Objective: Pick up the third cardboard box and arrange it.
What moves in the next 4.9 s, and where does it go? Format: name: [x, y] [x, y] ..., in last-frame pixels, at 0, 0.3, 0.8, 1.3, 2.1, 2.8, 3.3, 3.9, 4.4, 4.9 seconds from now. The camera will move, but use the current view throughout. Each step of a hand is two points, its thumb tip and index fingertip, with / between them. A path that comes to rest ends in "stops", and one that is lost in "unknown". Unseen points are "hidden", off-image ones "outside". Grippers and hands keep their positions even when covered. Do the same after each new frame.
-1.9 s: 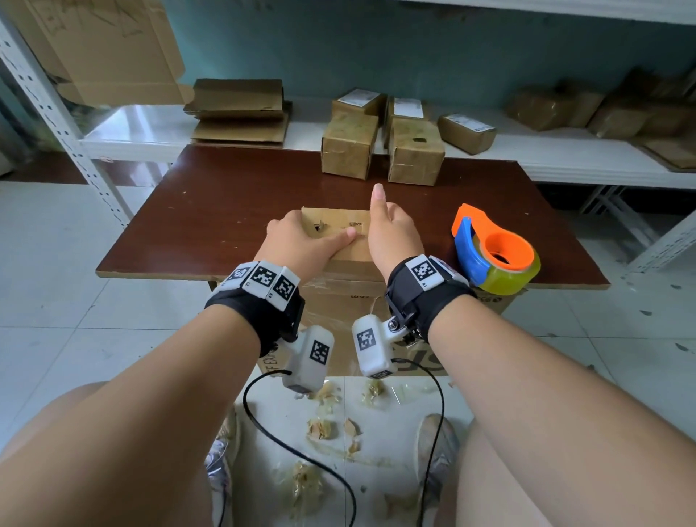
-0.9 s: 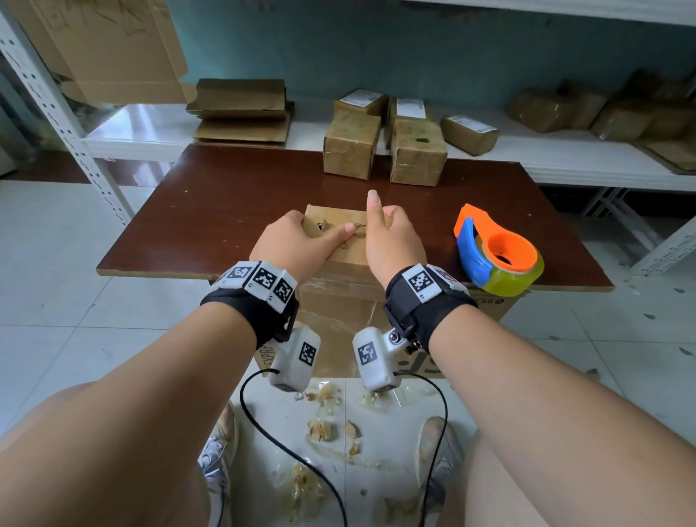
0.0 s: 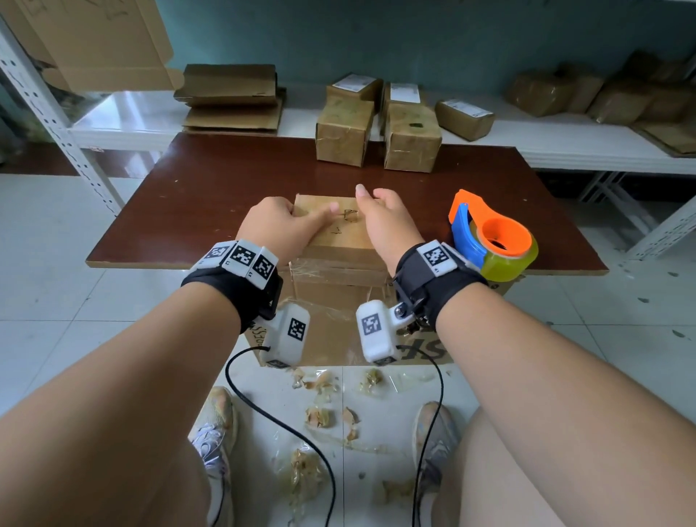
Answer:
left hand: [330, 197]/[300, 233] [294, 188]/[283, 225] [352, 213]/[313, 235] [337, 200]/[307, 232] [355, 220]/[311, 237] [323, 204]/[298, 233] [290, 195]/[287, 226] [292, 193]/[292, 224] [313, 193]/[290, 230] [307, 188]/[292, 172]
right hand: [360, 183]/[373, 189] [341, 206]/[372, 191] [380, 174]/[376, 208] [373, 177]/[375, 210] [365, 175]/[369, 202] [349, 184]/[367, 203] [354, 188]/[362, 205] [319, 220]/[372, 192] [360, 187]/[361, 209] [370, 188]/[376, 200]

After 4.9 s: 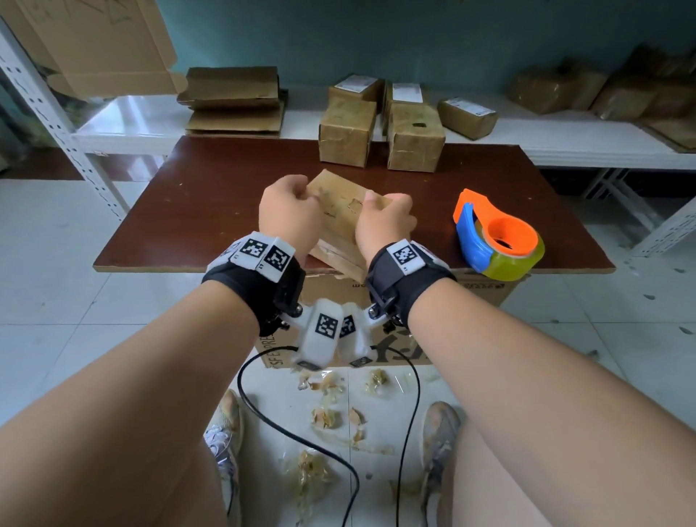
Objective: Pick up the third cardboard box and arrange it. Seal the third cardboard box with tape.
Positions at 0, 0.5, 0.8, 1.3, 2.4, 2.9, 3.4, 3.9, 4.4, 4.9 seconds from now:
small brown cardboard box: [338, 221] [352, 205] [360, 213] [376, 221] hidden [350, 243] stops
orange and blue tape dispenser: [498, 237] [498, 237] [498, 237] [502, 226] [360, 204] [375, 198] [382, 205] [388, 215] [388, 219] [389, 230]
left hand: [312, 190]/[297, 174] [331, 196]/[317, 190] [346, 200]/[325, 197] [348, 180]/[347, 183] [295, 139]/[353, 170] [308, 153]/[337, 170] [319, 173]/[346, 180] [338, 182]/[344, 194] [326, 186]/[334, 186] [333, 197]/[344, 198]
right hand: [375, 189]/[381, 201] [368, 208]/[367, 219] [381, 199]/[395, 214] [443, 239]/[475, 262] [366, 141]/[355, 191] [372, 158]/[381, 198] [381, 168]/[385, 206] [392, 178]/[393, 213] [378, 194]/[396, 229] [388, 214]/[423, 242]

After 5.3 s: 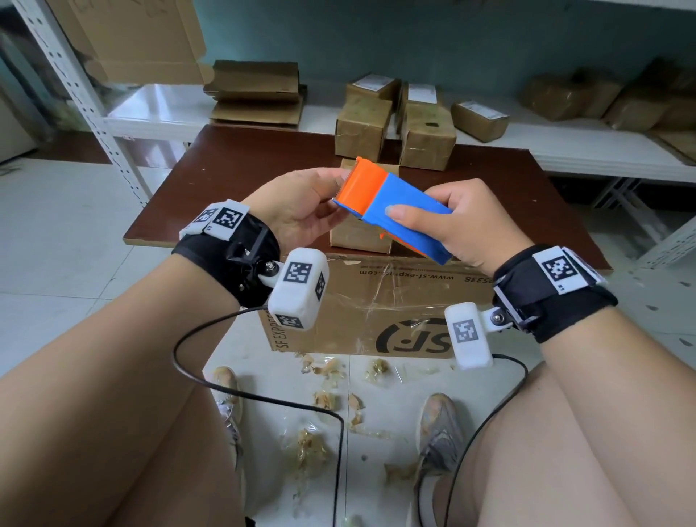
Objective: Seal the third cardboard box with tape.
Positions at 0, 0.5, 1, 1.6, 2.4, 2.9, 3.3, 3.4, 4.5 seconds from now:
orange and blue tape dispenser: [394, 209] [384, 213] [418, 223] [438, 184] [435, 223] [468, 196] stops
strip of clear tape: hidden hidden [338, 187] [382, 161] [341, 162] [363, 177] [361, 168] [364, 165] [363, 137]
left hand: [353, 177]/[359, 179] [340, 177]/[345, 185] [308, 165]/[311, 165] [379, 160]/[374, 164] [334, 143]/[333, 148] [341, 151]/[342, 158] [356, 143]/[352, 148] [358, 141]/[352, 145] [343, 124]/[335, 127]
right hand: [391, 208]/[431, 233] [376, 212]/[423, 235] [402, 223]/[459, 237] [406, 177]/[471, 207] [412, 174]/[423, 168] [369, 208]/[359, 192] [386, 141]/[381, 157] [378, 157]/[385, 157] [383, 140]/[391, 139]

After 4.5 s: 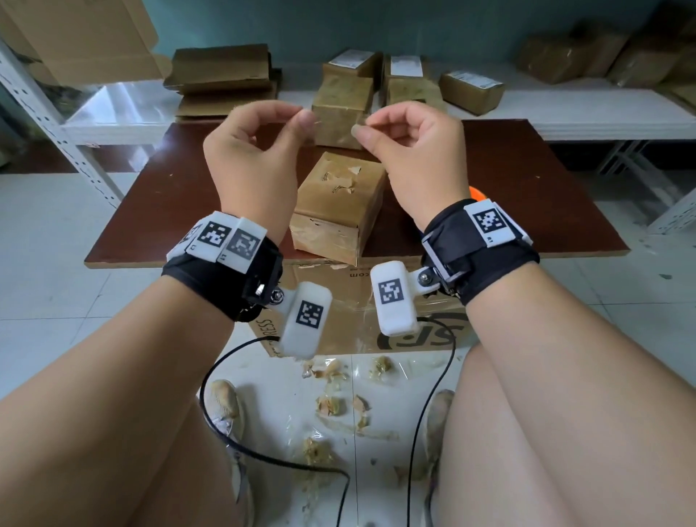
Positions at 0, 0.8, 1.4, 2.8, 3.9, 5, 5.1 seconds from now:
small brown cardboard box: [338, 206] [338, 206] [334, 203] [286, 120] [321, 131] [292, 167] [293, 169]
strip of clear tape: [334, 127] [340, 172] [341, 177] [313, 122] [351, 128] [312, 165] [313, 166]
left hand: [307, 114]/[299, 118] [312, 164]/[308, 175] [320, 179]/[314, 188] [322, 118]/[278, 114] [290, 100]/[314, 111] [338, 202]/[302, 156] [331, 195]/[301, 159]
right hand: [358, 128]/[368, 126] [362, 167]/[370, 182] [359, 164]/[372, 180] [327, 128]/[346, 103] [329, 120]/[349, 136] [333, 139]/[369, 199] [346, 135]/[369, 195]

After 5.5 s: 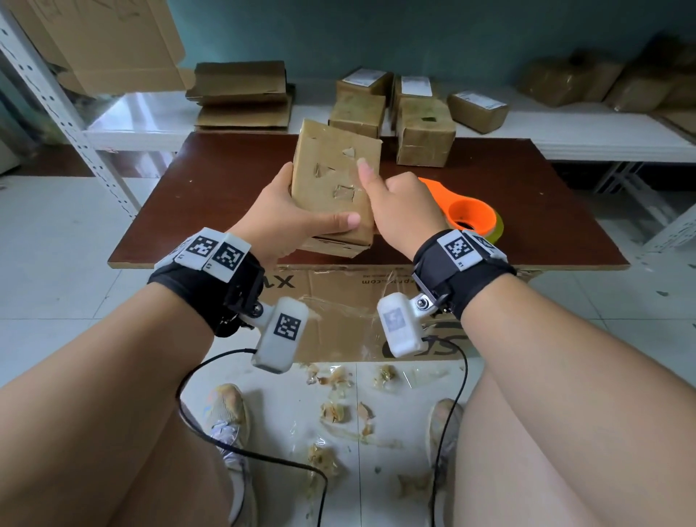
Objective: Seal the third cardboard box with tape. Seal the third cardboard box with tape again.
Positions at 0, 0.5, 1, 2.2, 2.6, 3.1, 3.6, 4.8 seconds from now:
small brown cardboard box: [336, 187] [333, 174] [352, 181] [350, 209] [347, 223] stops
orange and blue tape dispenser: [468, 215] [468, 215] [468, 215] [449, 205] [461, 140] [385, 180] [384, 195] [391, 243]
left hand: [363, 218]/[325, 171] [345, 173]/[326, 162] [340, 169]/[326, 191] [337, 188]/[312, 179] [338, 130]/[355, 146] [318, 143]/[347, 176] [312, 124]/[347, 159] [299, 150]/[301, 160]
right hand: [363, 158]/[388, 213] [367, 152]/[385, 210] [350, 171]/[389, 208] [436, 213]/[459, 226] [493, 130]/[486, 141] [408, 120]/[360, 166] [374, 179]/[398, 225] [377, 242]/[443, 262]

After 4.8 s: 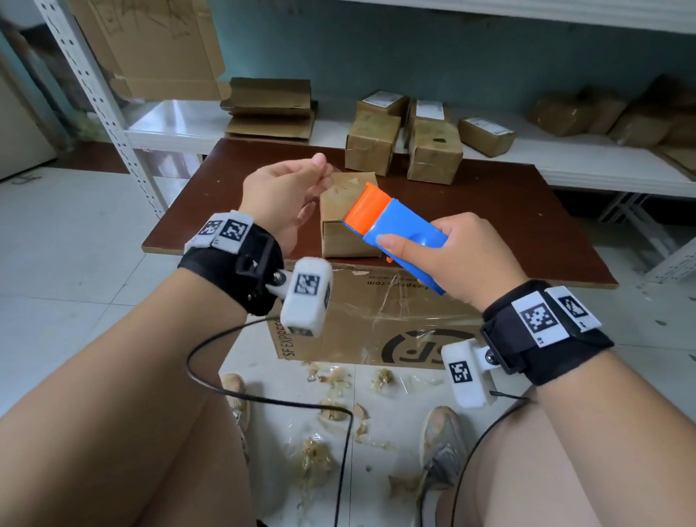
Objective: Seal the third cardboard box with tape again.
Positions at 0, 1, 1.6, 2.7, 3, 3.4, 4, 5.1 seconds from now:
small brown cardboard box: [346, 215] [346, 215] [346, 215] [352, 230] [350, 225] [359, 224] stops
orange and blue tape dispenser: [396, 234] [449, 210] [453, 218] stops
strip of clear tape: [343, 189] [413, 191] [356, 173] [375, 184] [375, 173] [364, 181] [367, 174] [357, 189]
left hand: [323, 158]/[324, 167] [411, 172]/[409, 177] [348, 167]/[345, 166] [373, 231]/[308, 186] [360, 199]/[320, 189] [325, 165]/[293, 167] [362, 171]/[361, 173] [340, 181]/[337, 190]
right hand: [384, 239]/[441, 262] [423, 210]/[452, 229] [348, 175]/[345, 185] [390, 168]/[384, 194] [384, 172]/[386, 181] [377, 179]/[376, 180] [363, 172]/[375, 174] [368, 181]/[372, 192]

